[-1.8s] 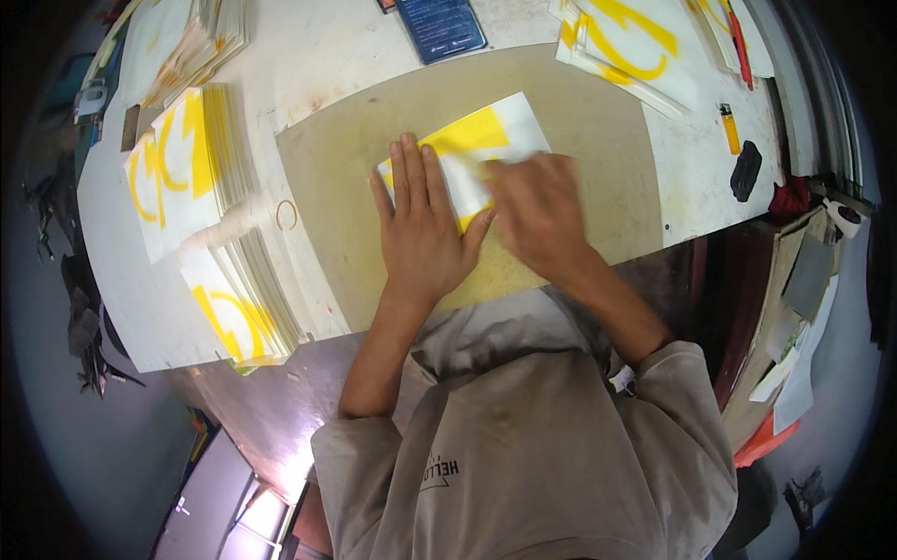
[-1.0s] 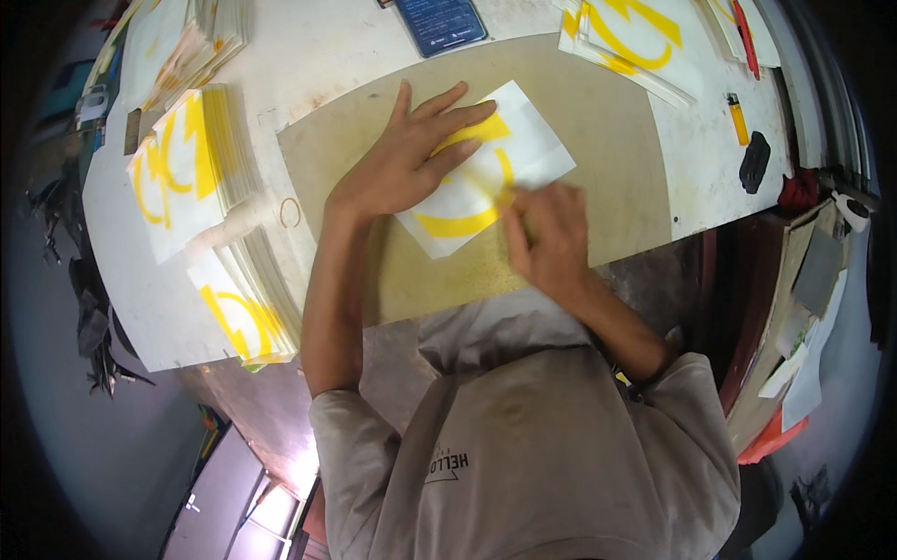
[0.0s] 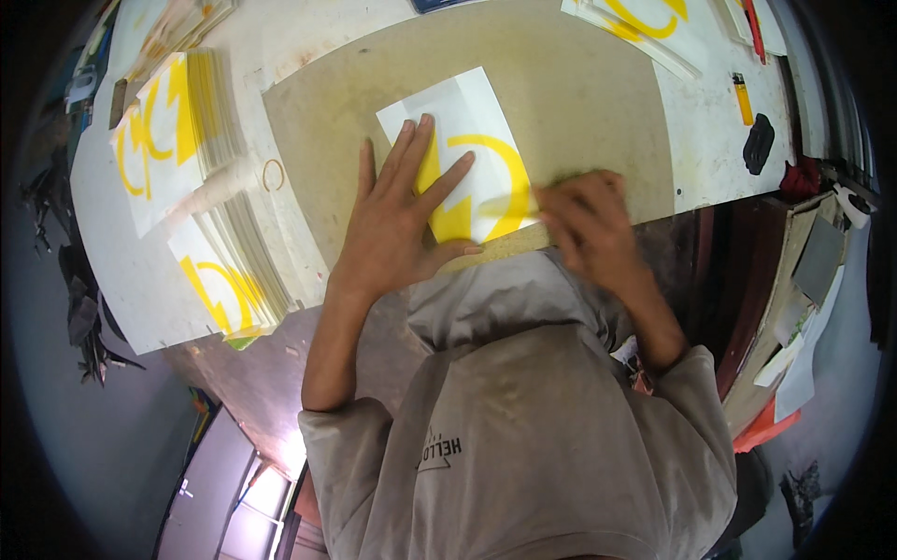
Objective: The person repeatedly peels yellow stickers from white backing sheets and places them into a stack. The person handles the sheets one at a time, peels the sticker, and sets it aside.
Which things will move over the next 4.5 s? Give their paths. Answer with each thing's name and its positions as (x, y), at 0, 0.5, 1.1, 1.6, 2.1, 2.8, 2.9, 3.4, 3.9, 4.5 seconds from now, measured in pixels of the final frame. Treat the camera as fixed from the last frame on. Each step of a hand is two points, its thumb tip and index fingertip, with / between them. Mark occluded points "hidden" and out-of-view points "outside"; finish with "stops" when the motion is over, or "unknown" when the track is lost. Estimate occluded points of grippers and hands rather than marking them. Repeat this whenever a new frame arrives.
white sheet with yellow sticker: (460, 158) (437, 144) (261, 158) (216, 270) (212, 279) stops
white sheet with yellow sticker: (645, 13) (645, 13) (645, 13) outside (590, 27) (503, 158) (508, 169) (516, 151) (528, 114) (459, 103)
translucent yellow squeegee: (510, 203) (488, 230) (629, 124) (632, 132) stops
left hand: (476, 241)/(470, 156) (451, 203)/(438, 133) (251, 266)/(227, 248) (239, 332)/(235, 322) (360, 182)/(371, 144) (388, 157)/(420, 151) (393, 159)/(421, 153) (422, 163)/(402, 161) (442, 106)/(458, 102) (420, 163)/(378, 136)
right hand: (551, 215)/(539, 192) (524, 246)/(521, 218) (642, 141)/(665, 118) (651, 41)/(659, 16) (623, 107)/(618, 87) (600, 126)/(602, 130) (611, 127)/(611, 130) (584, 104)/(560, 96) (603, 88)/(571, 67) (531, 124)/(538, 106)

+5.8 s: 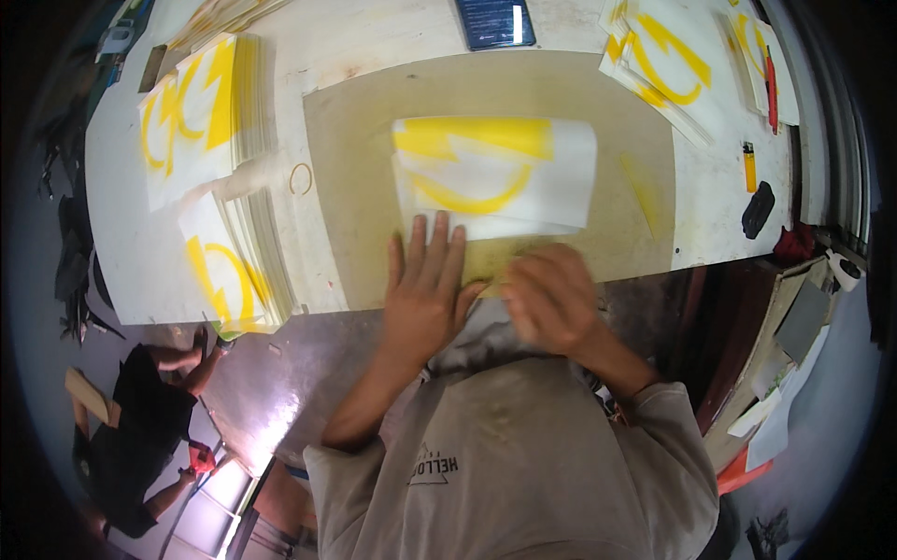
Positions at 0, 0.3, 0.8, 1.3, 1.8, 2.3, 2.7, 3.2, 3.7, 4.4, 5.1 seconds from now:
white sheet with yellow sticker: (493, 178) (492, 168) (485, 167) (493, 160) (495, 170) (499, 192) stops
left hand: (478, 283)/(458, 230) (486, 285)/(468, 234) (466, 236)/(440, 133) (471, 231)/(449, 120) (463, 218)/(467, 181) (473, 257)/(474, 231) (472, 258)/(475, 236) (474, 261)/(475, 241) (449, 271)/(447, 247) (519, 276)/(507, 233) (502, 225)/(468, 158)
right hand: (511, 289)/(511, 262) (465, 191)/(453, 136) (461, 195)/(448, 118) (544, 208)/(547, 157) (542, 208)/(534, 183) (540, 254)/(537, 225) (540, 255)/(537, 228) (541, 255)/(537, 229) (510, 266)/(507, 240) (527, 230)/(524, 198) (492, 187)/(488, 152)

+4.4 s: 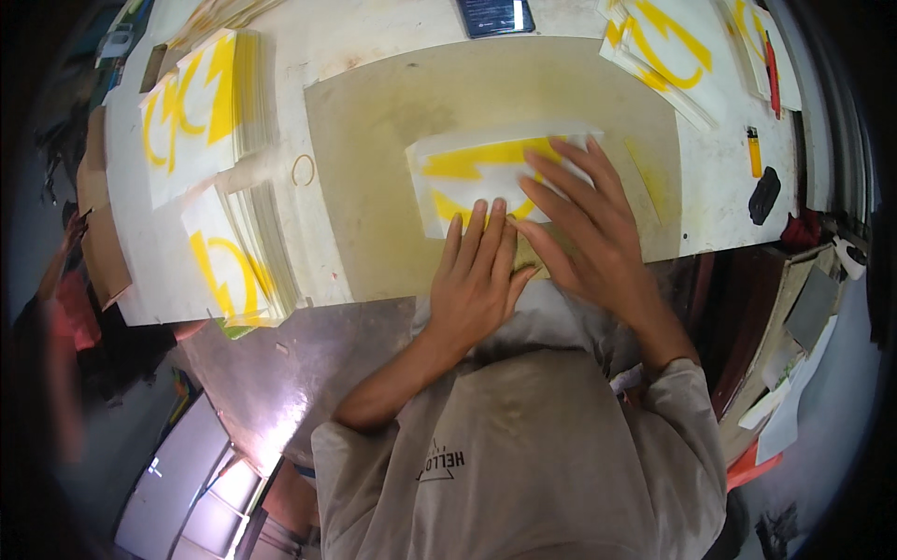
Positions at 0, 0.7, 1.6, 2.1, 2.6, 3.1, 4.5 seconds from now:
white sheet with yellow sticker: (502, 182) (501, 175) (503, 174) (498, 173) (523, 183) (518, 183) (502, 181)
translucent yellow squeegee: (649, 176) (649, 176) (649, 177) (599, 176) (538, 162) (514, 290) (645, 203)
left hand: (526, 265)/(512, 221) (507, 212)/(470, 145) (508, 222)/(453, 159) (509, 225)/(443, 164) (514, 208)/(487, 150) (493, 200)/(501, 152) (528, 246)/(535, 219)
right hand: (532, 215)/(528, 183) (496, 174)/(490, 139) (645, 196)/(671, 183) (586, 186)/(592, 164) (572, 184)/(565, 164) (552, 298)/(540, 288) (656, 206)/(684, 180)

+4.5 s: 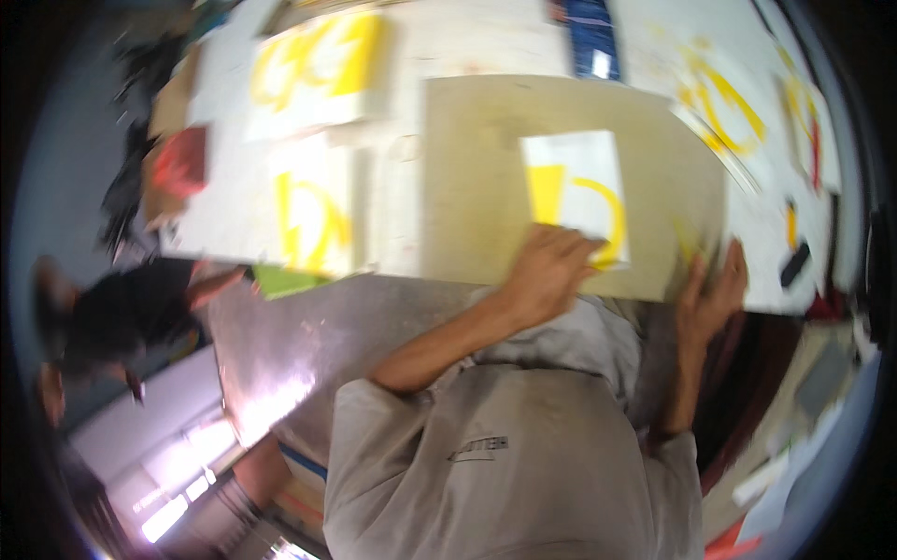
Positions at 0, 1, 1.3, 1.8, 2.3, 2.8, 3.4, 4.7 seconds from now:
white sheet with yellow sticker: (576, 200) (313, 211) (309, 219) stops
translucent yellow squeegee: (690, 245) (671, 245) (668, 253) (685, 263) (685, 263) (685, 263) hidden hidden
left hand: (585, 264)/(596, 239) (326, 271)/(324, 254) (379, 270)/(364, 252) (536, 208)/(523, 187) (543, 197)/(519, 178) (571, 191)/(544, 177) (571, 217)/(540, 180) (443, 302)/(433, 292)
right hand: (698, 253)/(725, 233) (682, 238)/(695, 223) (672, 227)/(685, 210) (588, 264)/(591, 234) (587, 269)/(595, 231) (625, 244)/(628, 217) (621, 265)/(632, 227) (600, 232)/(607, 193)

